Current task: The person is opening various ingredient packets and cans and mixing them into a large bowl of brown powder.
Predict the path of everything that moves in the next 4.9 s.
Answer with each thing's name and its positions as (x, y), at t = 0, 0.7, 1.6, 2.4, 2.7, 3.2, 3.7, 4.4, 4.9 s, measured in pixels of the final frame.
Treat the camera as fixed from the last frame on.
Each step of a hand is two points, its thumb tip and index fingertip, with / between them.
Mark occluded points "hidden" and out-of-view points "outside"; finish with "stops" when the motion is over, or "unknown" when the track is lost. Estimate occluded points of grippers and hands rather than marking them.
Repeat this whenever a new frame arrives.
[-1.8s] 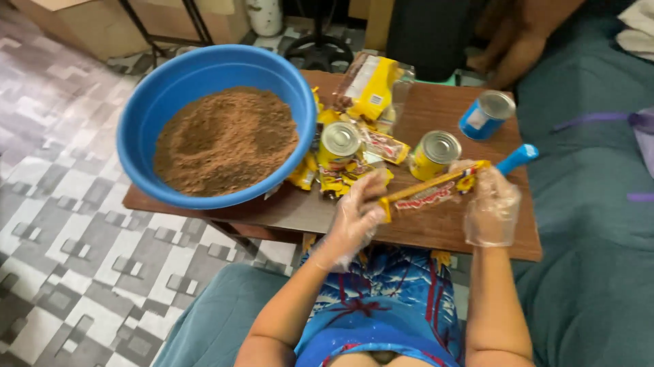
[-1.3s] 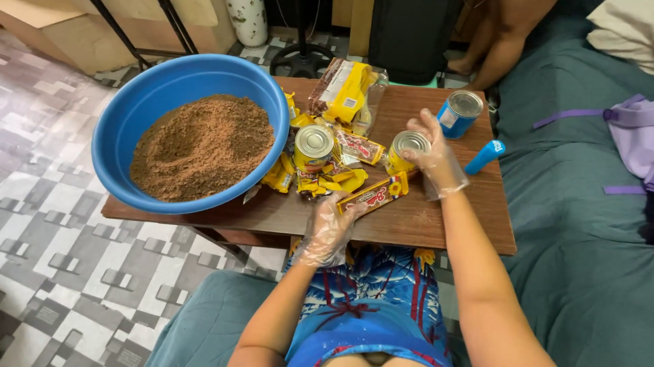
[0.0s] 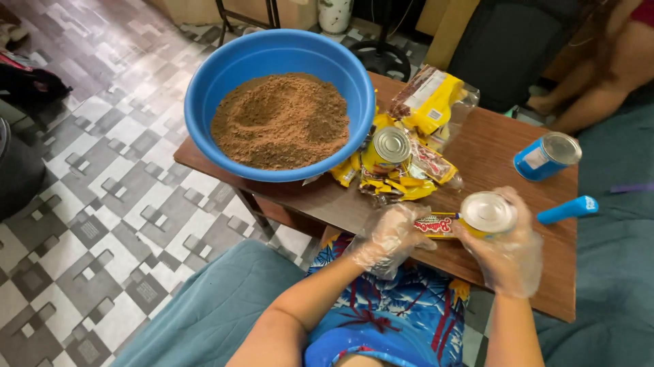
yellow and brown biscuit packet: (441, 225) (441, 227) (444, 229) (440, 229) (429, 227) (424, 224) (417, 225) (428, 227) (424, 226)
yellow can with blue-green label side: (485, 216) (480, 221) (473, 220) (472, 225) (460, 216) (450, 220) (445, 216) (453, 224) (462, 219)
left hand: (436, 248)/(429, 210) (425, 252)/(426, 209) (432, 247)/(429, 207) (429, 248)/(428, 207) (427, 247)/(428, 205) (431, 240)/(429, 198) (420, 240)/(426, 200) (425, 243)/(430, 197) (425, 244)/(427, 207)
right hand: (457, 224)/(501, 192) (456, 232)/(504, 195) (446, 237)/(489, 191) (442, 240)/(485, 193) (431, 235)/(470, 182) (426, 239)/(460, 189) (420, 234)/(456, 181) (429, 241)/(463, 190) (435, 234)/(490, 192)

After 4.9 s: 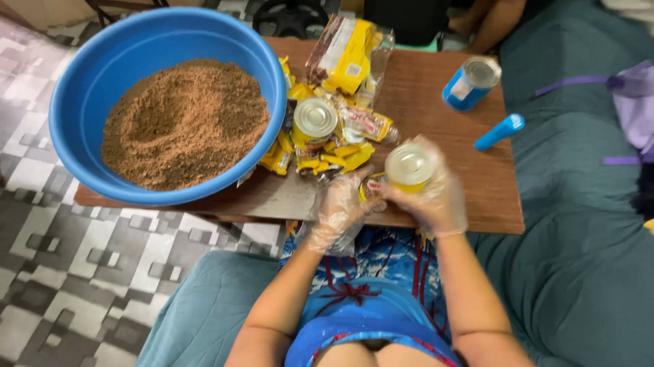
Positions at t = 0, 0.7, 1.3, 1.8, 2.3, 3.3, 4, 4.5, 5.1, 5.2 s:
yellow and brown biscuit packet: (376, 188) (388, 189) (399, 183) (402, 183) (403, 183) (394, 184) (392, 183) (385, 184) (375, 182) (376, 178)
yellow can with blue-green label side: (410, 169) (422, 171) (448, 165) (449, 167) (451, 163) (436, 161) (430, 161) (423, 161) (403, 163) (404, 158)
left hand: (382, 205)/(373, 167) (389, 209)/(391, 172) (388, 205)/(390, 190) (386, 202)/(388, 189) (384, 204)/(389, 189) (388, 206)/(389, 169) (388, 200)/(385, 162) (387, 206)/(377, 161) (392, 201)/(378, 152) (388, 200)/(375, 152)
right hand: (384, 198)/(425, 138) (399, 200)/(423, 141) (421, 194)/(447, 135) (429, 198)/(449, 137) (430, 195)/(457, 133) (413, 193)/(437, 131) (406, 193)/(429, 132) (393, 191)/(422, 129) (384, 198)/(399, 132) (385, 196)/(403, 129)

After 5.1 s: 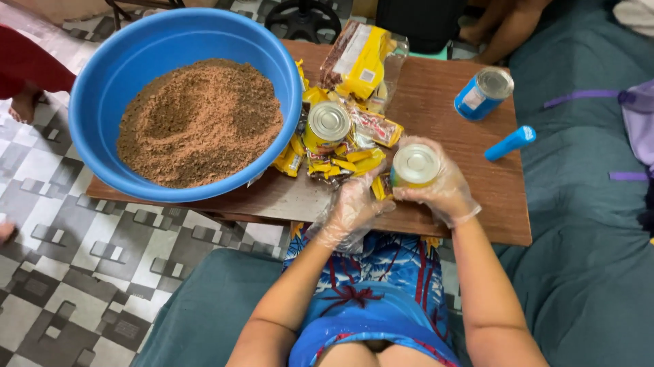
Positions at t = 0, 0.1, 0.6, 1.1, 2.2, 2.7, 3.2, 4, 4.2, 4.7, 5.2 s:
yellow and brown biscuit packet: (383, 188) (385, 183) (382, 186) (382, 185) (392, 184) (395, 184) (392, 183) (397, 184) (408, 185) (414, 181) (402, 191)
yellow can with blue-green label side: (414, 169) (414, 164) (407, 168) (405, 169) (416, 170) (423, 177) (419, 178) (437, 174) (454, 175) (480, 182) (447, 180)
left hand: (400, 207)/(388, 158) (396, 206)/(385, 158) (397, 206)/(388, 157) (398, 205)/(385, 161) (397, 205)/(388, 154) (394, 204)/(382, 154) (393, 203)/(382, 155) (391, 211)/(384, 163) (392, 210)/(390, 167) (394, 191)/(385, 191) (391, 189)/(384, 184)
right hand: (393, 203)/(411, 139) (394, 202)/(414, 136) (390, 201)/(407, 138) (386, 201)/(408, 137) (394, 204)/(409, 141) (401, 210)/(419, 147) (392, 204)/(416, 150) (413, 197)/(443, 142) (425, 185)/(474, 147) (447, 186)/(512, 157) (413, 201)/(458, 153)

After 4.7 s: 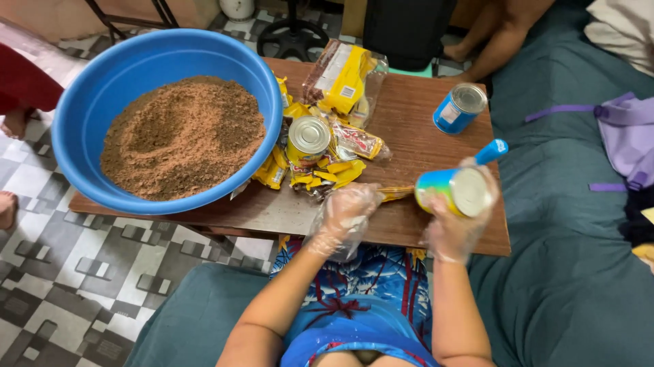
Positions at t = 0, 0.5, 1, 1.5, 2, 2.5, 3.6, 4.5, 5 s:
yellow and brown biscuit packet: (394, 193) (385, 203) (393, 199) (391, 201) (388, 202) (387, 200) (395, 194) (377, 200) (375, 202)
yellow can with blue-green label side: (452, 193) (421, 192) (472, 195) (450, 186) (429, 184) (428, 185) (452, 177) (409, 182) (399, 182)
left hand: (375, 203)/(366, 203) (374, 202)/(366, 196) (379, 203)/(379, 187) (375, 204)/(377, 189) (374, 203)/(376, 187) (384, 217)/(378, 179) (380, 215)/(376, 173) (377, 219)/(373, 174) (382, 221)/(377, 174)
right hand: (421, 197)/(481, 169) (389, 213)/(431, 165) (443, 222)/(499, 158) (420, 206)/(462, 154) (404, 210)/(430, 158) (402, 203)/(445, 153) (432, 187)/(479, 145) (389, 205)/(420, 147) (376, 210)/(400, 152)

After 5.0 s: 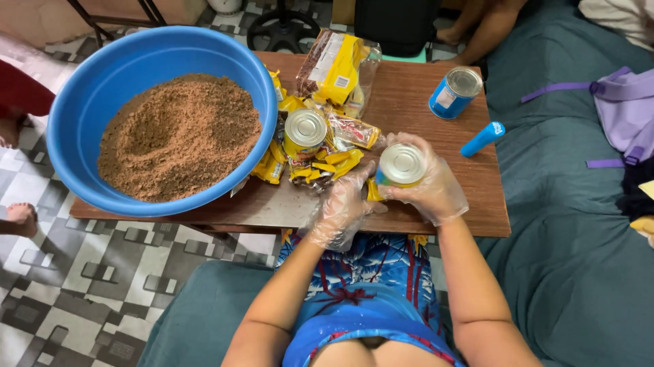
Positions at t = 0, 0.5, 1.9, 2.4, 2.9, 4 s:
yellow and brown biscuit packet: (375, 190) (370, 192) (389, 188) (399, 187) (405, 188) (407, 188)
yellow can with blue-green label side: (400, 168) (390, 173) (428, 179) (445, 172) (465, 172) (464, 166)
right hand: (377, 197)/(399, 138) (370, 203)/(389, 140) (397, 202)/(430, 149) (416, 201)/(449, 143) (435, 193)/(465, 144) (431, 188)/(470, 136)

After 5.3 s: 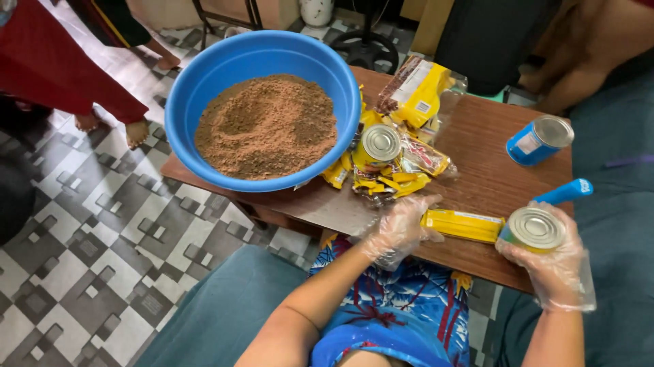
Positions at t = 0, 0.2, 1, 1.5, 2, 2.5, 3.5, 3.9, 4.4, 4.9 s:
yellow and brown biscuit packet: (463, 225) (466, 227) (468, 227) (484, 227) (475, 219) (478, 216) (481, 233) (514, 214) (479, 208) (479, 200)
yellow can with blue-green label side: (531, 231) (539, 214) (500, 172) stops
left hand: (443, 240)/(440, 195) (441, 240)/(440, 198) (439, 211)/(443, 179) (432, 211)/(449, 181) (436, 222)/(459, 203) (431, 217)/(448, 190) (432, 215)/(443, 191) (464, 234)/(468, 198) (458, 219)/(462, 209) (475, 242)/(460, 181)
right hand: (499, 247)/(541, 206) (510, 231)/(558, 186) (435, 242)/(446, 217) (431, 236)/(436, 220) (429, 237)/(437, 220) (417, 240)/(428, 220) (465, 271)/(468, 254) (535, 215)/(545, 202) (526, 197)/(526, 194) (523, 180)/(520, 182)

